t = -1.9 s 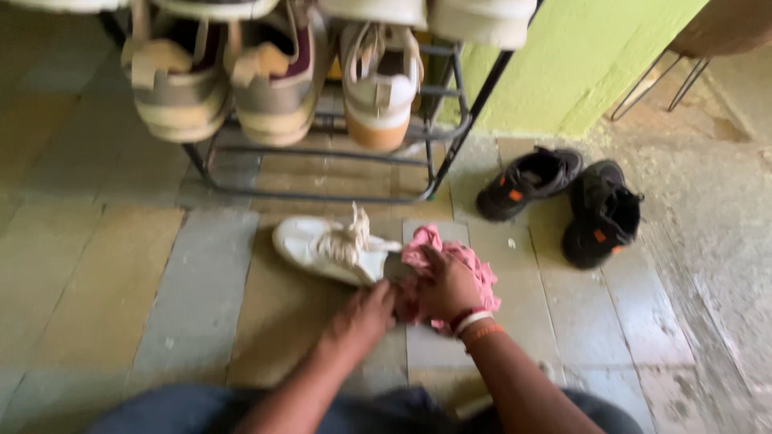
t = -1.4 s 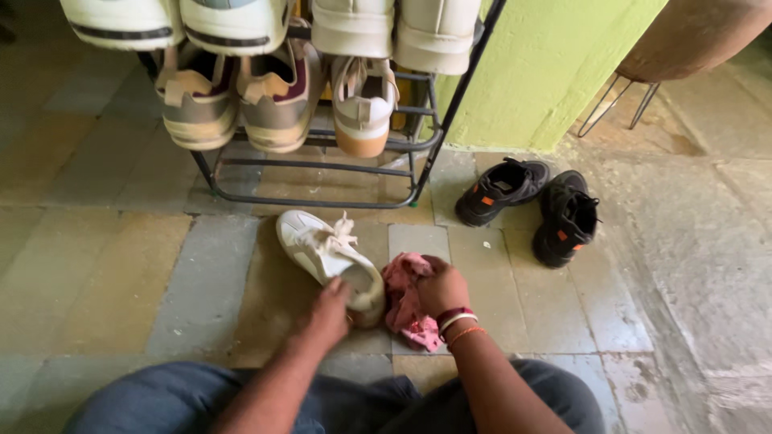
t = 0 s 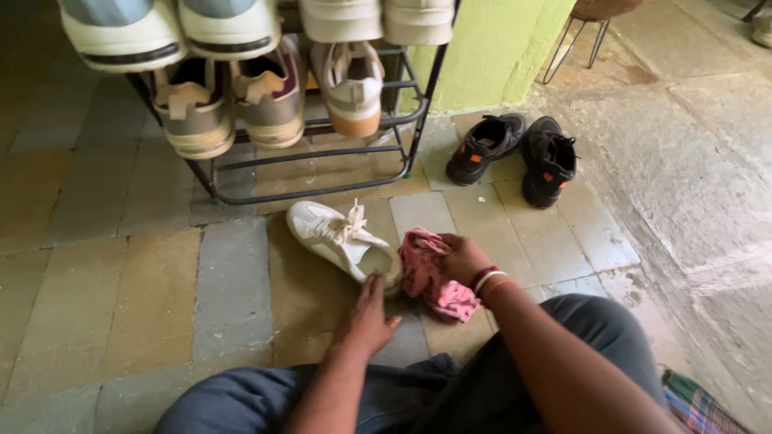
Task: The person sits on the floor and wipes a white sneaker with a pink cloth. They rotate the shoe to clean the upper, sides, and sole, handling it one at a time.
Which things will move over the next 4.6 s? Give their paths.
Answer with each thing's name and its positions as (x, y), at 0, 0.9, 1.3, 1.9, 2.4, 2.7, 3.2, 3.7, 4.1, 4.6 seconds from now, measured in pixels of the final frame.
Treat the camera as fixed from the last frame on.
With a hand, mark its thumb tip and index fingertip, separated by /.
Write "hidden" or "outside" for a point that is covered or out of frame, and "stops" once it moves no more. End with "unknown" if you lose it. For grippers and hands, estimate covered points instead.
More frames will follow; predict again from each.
white sneaker with tan sole: (344, 244) (318, 233) (367, 249) (367, 245) (366, 253) (363, 251) (369, 248) (370, 251) (370, 249) (368, 241)
pink patterned cloth: (432, 275) (412, 276) (430, 292) (440, 297) (434, 313) (426, 316) (438, 304) (436, 311) (431, 320) (442, 311)
left hand: (397, 318)/(379, 273) (381, 290)/(356, 274) (376, 337)/(358, 308) (367, 307)/(361, 296) (330, 285)/(326, 270) (331, 287)/(326, 279) (351, 270)/(345, 244) (350, 270)/(345, 243) (347, 266)/(338, 249) (363, 257)/(375, 253)
right hand: (434, 255)/(431, 240) (422, 236)/(419, 219) (439, 261)/(433, 241) (381, 312)/(372, 290) (396, 278)/(393, 261) (391, 313)/(387, 310) (389, 298)/(395, 286) (401, 275)/(396, 253) (402, 293)/(402, 289) (391, 293)/(392, 284)

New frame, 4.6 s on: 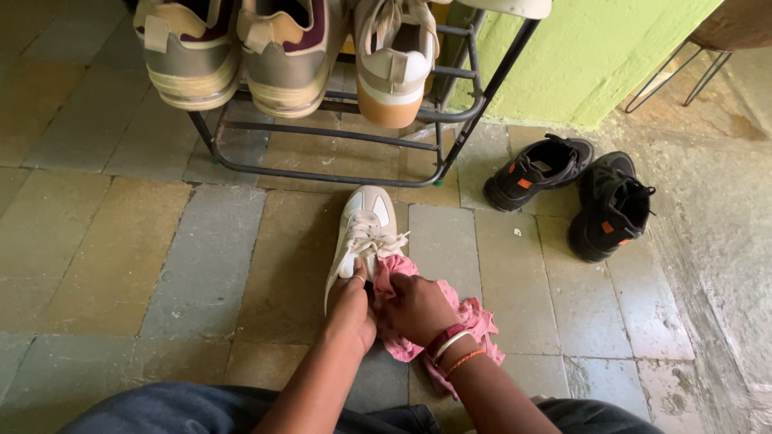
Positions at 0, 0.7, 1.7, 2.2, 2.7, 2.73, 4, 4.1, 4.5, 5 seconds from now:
white sneaker with tan sole: (364, 247) (370, 253) (374, 267) (368, 271) (359, 268) (358, 268) (351, 273) (351, 273) (366, 268) (364, 278)
pink patterned cloth: (439, 319) (427, 340) (445, 318) (442, 310) (458, 299) (458, 299) (458, 296) (458, 296) (445, 309) (459, 300)
left hand: (359, 263)/(372, 259) (365, 254)/(368, 252) (369, 272)/(373, 264) (378, 277)/(380, 266) (378, 281)/(386, 276) (377, 282)/(384, 275) (369, 286)/(381, 277) (361, 285)/(376, 280) (360, 289)/(372, 281) (361, 261)/(377, 265)
right hand: (387, 301)/(389, 291) (403, 300)/(401, 287) (420, 282)/(412, 262) (429, 246)/(428, 223) (370, 282)/(370, 262) (376, 280)/(376, 263) (381, 283)/(361, 265) (377, 286)/(358, 273) (395, 273)/(393, 273) (386, 277)/(377, 263)

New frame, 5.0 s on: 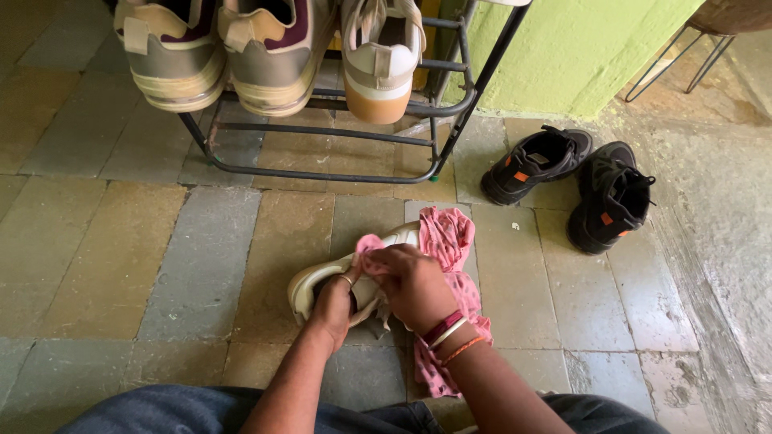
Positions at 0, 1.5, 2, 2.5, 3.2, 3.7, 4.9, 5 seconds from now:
white sneaker with tan sole: (359, 275) (353, 270) (358, 265) (357, 274) (360, 257) (372, 248) (376, 254) (371, 258)
pink patterned cloth: (454, 295) (431, 308) (434, 302) (434, 314) (419, 320) (432, 318) (408, 323) (403, 320)
left hand: (355, 258)/(373, 261) (347, 288)/(350, 272) (343, 289)/(320, 257) (327, 308)/(312, 304) (341, 246)/(309, 238) (338, 241)/(327, 238) (354, 240)/(328, 232) (354, 238)/(322, 233)
right hand: (379, 273)/(370, 260) (373, 285)/(371, 281) (430, 241)/(431, 227) (426, 255)/(423, 235) (406, 255)/(391, 238) (440, 244)/(446, 246) (413, 253)/(413, 243) (394, 261)/(392, 246)

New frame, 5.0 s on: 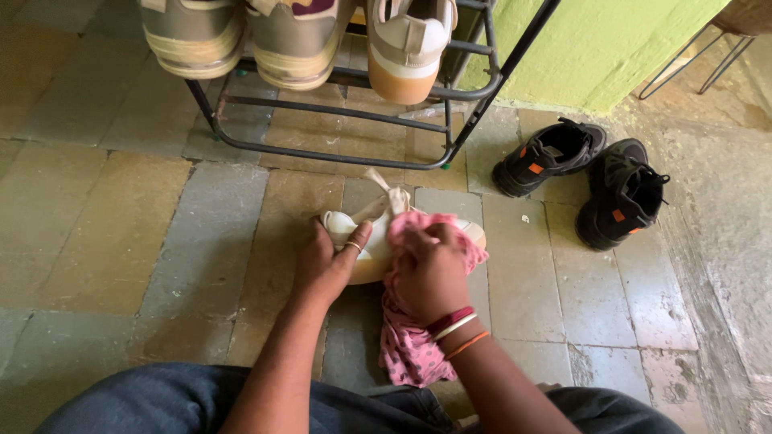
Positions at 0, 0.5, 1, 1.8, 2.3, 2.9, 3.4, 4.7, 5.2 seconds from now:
white sneaker with tan sole: (381, 247) (399, 239) (395, 239) (405, 238) (392, 241) (402, 233) (393, 236) (405, 246) (410, 237)
pink patterned cloth: (413, 311) (402, 288) (414, 317) (394, 324) (399, 328) (389, 336) (416, 313) (415, 323) (391, 336)
left hand: (366, 226)/(331, 220) (346, 222)/(335, 226) (347, 217)/(339, 222) (350, 221)/(334, 226) (377, 246)/(349, 227) (337, 221)/(345, 219) (344, 218)/(351, 223) (358, 225)/(361, 221) (358, 226)/(352, 223)
right hand: (406, 251)/(404, 236) (378, 269)/(364, 250) (455, 236)/(454, 223) (375, 258)/(364, 243) (410, 235)/(406, 215) (372, 270)/(354, 245) (456, 221)/(453, 214) (471, 227)/(472, 228) (389, 260)/(390, 247)

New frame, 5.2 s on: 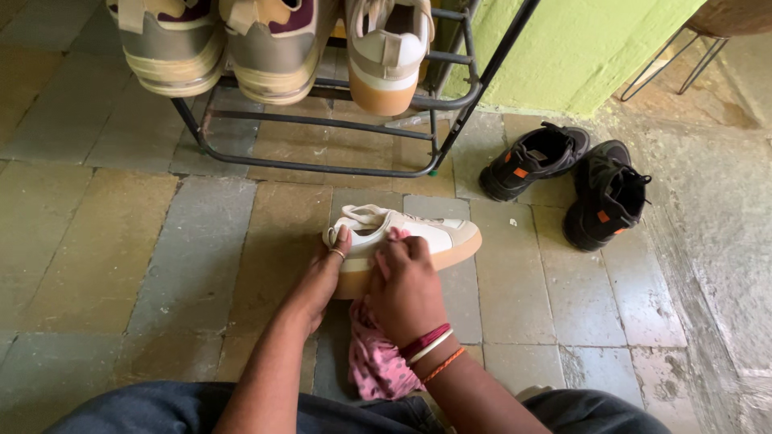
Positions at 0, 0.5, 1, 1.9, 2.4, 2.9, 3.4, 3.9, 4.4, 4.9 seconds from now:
white sneaker with tan sole: (398, 244) (392, 239) (398, 240) (393, 249) (382, 246) (380, 244) (385, 237) (372, 241) (385, 239) (385, 249)
pink patterned cloth: (380, 344) (380, 343) (372, 350) (390, 334) (384, 337) (395, 328) (371, 345) (380, 328) (374, 341) (392, 328)
left hand: (344, 234)/(339, 231) (339, 229)/(335, 238) (331, 228)/(363, 241) (366, 248)/(355, 240) (351, 242)/(340, 231) (348, 239)/(354, 238) (344, 239)/(367, 249) (341, 236)/(356, 239) (364, 248)/(352, 235) (364, 259)/(357, 242)
right hand: (376, 268)/(377, 254) (378, 244)/(386, 234) (358, 278)/(354, 249) (429, 226)/(429, 222) (404, 254)/(393, 235) (433, 228)/(434, 223) (367, 283)/(358, 256) (415, 245)/(408, 228) (377, 265)/(364, 250) (450, 227)/(449, 226)

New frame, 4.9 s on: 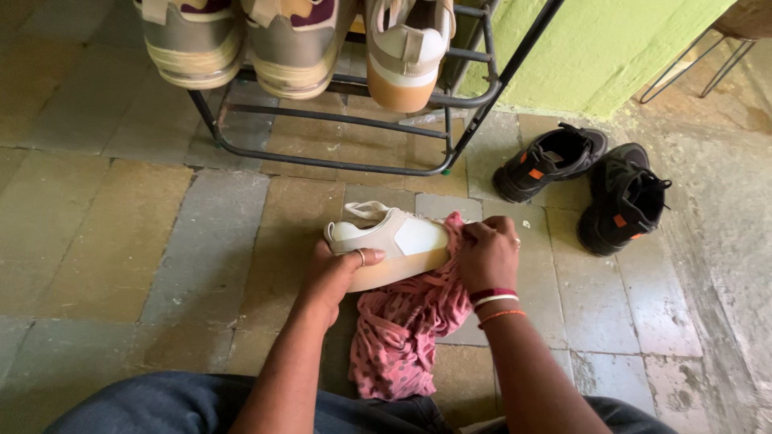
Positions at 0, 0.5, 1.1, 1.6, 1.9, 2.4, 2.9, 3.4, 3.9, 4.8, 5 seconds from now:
white sneaker with tan sole: (398, 246) (392, 246) (393, 240) (410, 242) (394, 246) (399, 256) (398, 256) (395, 256) (393, 251) (393, 217) (383, 216)
pink patterned cloth: (402, 325) (390, 337) (389, 341) (378, 354) (393, 336) (400, 336) (396, 340) (397, 335) (400, 334) (419, 310) (452, 295)
left hand: (377, 255)/(369, 238) (358, 226)/(354, 225) (350, 219)/(349, 220) (339, 215)/(367, 221) (395, 257)/(375, 227) (379, 275)/(351, 227) (377, 271)/(347, 226) (373, 273)/(348, 229) (387, 261)/(352, 222) (376, 250)/(331, 175) (373, 263)/(352, 172)
right hand: (464, 226)/(462, 225) (418, 240)/(411, 231) (402, 262)/(393, 245) (364, 284)/(348, 259) (419, 234)/(427, 232) (459, 237)/(460, 237) (411, 245)/(408, 239) (418, 236)/(423, 239) (429, 231)/(435, 235) (469, 224)/(471, 217) (509, 212)/(504, 200)

